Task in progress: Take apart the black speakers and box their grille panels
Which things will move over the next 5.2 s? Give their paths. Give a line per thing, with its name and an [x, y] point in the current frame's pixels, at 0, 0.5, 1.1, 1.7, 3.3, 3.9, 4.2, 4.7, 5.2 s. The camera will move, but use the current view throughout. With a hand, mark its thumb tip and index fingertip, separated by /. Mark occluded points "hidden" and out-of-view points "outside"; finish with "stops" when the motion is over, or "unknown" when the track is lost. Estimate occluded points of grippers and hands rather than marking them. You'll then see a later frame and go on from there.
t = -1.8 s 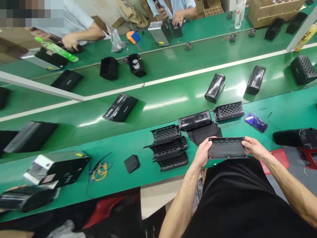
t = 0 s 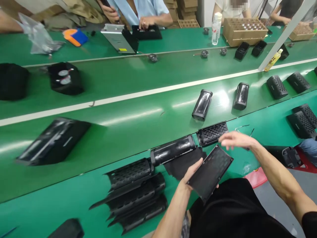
black perforated grille panel: [211, 173] [190, 168] [201, 148] [207, 141] hidden hidden hidden hidden hidden
black mesh cloth sheet: [211, 173] [186, 158] [190, 169] hidden hidden hidden hidden hidden hidden
black speaker body: [241, 96] [239, 94] [234, 134] [205, 161] [220, 137] [214, 163] [215, 167] [219, 175] [220, 176]
left hand: [204, 157]/[217, 173] [172, 154]/[200, 150] [168, 180]/[196, 152] [182, 192]/[194, 160] [185, 187]/[201, 157] [181, 203]/[180, 170] [191, 196]/[184, 167] [198, 197]/[191, 174] [201, 189]/[195, 172]
right hand: [228, 127]/[228, 130] [238, 95]/[239, 97] [238, 136]/[225, 124] [196, 184]/[202, 137] [218, 191]/[212, 146] [230, 188]/[227, 151] [229, 188]/[229, 158] [234, 186]/[231, 163] [231, 181]/[229, 163]

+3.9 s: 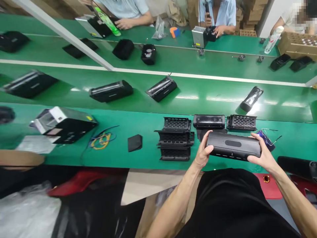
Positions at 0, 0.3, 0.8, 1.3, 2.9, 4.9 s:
black speaker body: [233, 145] [233, 148] [234, 156] [233, 159] [242, 95] [242, 95]
left hand: [211, 148]/[211, 132] [217, 149]/[214, 132] [219, 155]/[216, 141] [221, 153]/[217, 144] [206, 140]/[204, 147] [212, 134]/[211, 135]
right hand: [248, 157]/[252, 135] [247, 157]/[252, 141] [250, 161]/[251, 148] [247, 159]/[247, 150] [239, 106]/[241, 110] [256, 118]/[257, 118]

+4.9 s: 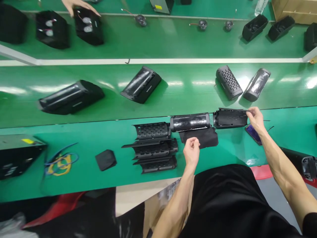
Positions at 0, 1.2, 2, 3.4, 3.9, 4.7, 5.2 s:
black perforated grille panel: [232, 117] [227, 158] [228, 155] [216, 149] [201, 136] [210, 148] hidden
black speaker body: [257, 85] [257, 85] [257, 85] hidden [281, 76] [233, 139] [224, 141]
left hand: [197, 138]/[197, 139] [213, 154]/[213, 147] [212, 154]/[213, 145] [212, 134]/[226, 147] [190, 125]/[214, 127] [199, 149]/[216, 140] [200, 158]/[215, 137]
right hand: [247, 112]/[249, 111] [242, 147]/[242, 146] [244, 146]/[243, 142] unknown

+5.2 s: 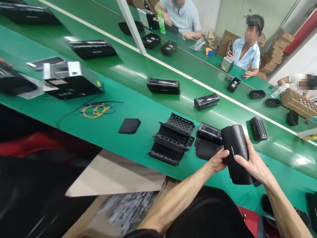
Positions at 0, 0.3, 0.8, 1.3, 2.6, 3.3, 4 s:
black perforated grille panel: hidden hidden hidden hidden [238, 146] [257, 124] [257, 124]
black speaker body: [238, 155] [237, 148] [249, 150] [246, 152] [239, 147] [255, 124] [255, 124]
left hand: [228, 151]/[236, 147] [230, 147]/[231, 141] [234, 146]/[236, 122] [235, 155]/[241, 159] [216, 140]/[211, 131] [211, 154]/[207, 158] [210, 160]/[209, 157]
right hand: [235, 153]/[244, 134] [238, 165]/[257, 143] [254, 171]/[264, 156] [241, 174]/[252, 145] [248, 157]/[244, 153] [250, 139]/[255, 140] [239, 163]/[238, 165]

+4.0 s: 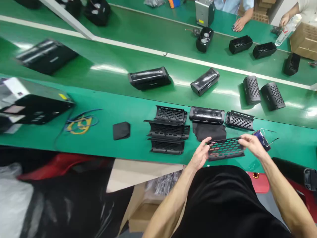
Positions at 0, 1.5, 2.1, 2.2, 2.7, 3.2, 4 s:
black perforated grille panel: [225, 148] [218, 154] [221, 154] [221, 154] [222, 152] [222, 149] [221, 144]
black mesh cloth sheet: hidden [221, 155] [221, 156] [221, 156] [222, 153] [221, 150] [221, 145]
left hand: [209, 145]/[209, 140] [206, 149]/[207, 148] [211, 149]/[209, 143] [211, 148]/[210, 143] [212, 145]/[210, 140] [212, 143]/[211, 138] [209, 141]/[212, 132]
right hand: [240, 141]/[240, 141] [229, 152]/[232, 151] [232, 155]/[235, 152] [233, 153]/[236, 152] [234, 149]/[240, 152] [235, 146]/[240, 150] [236, 143]/[238, 143]

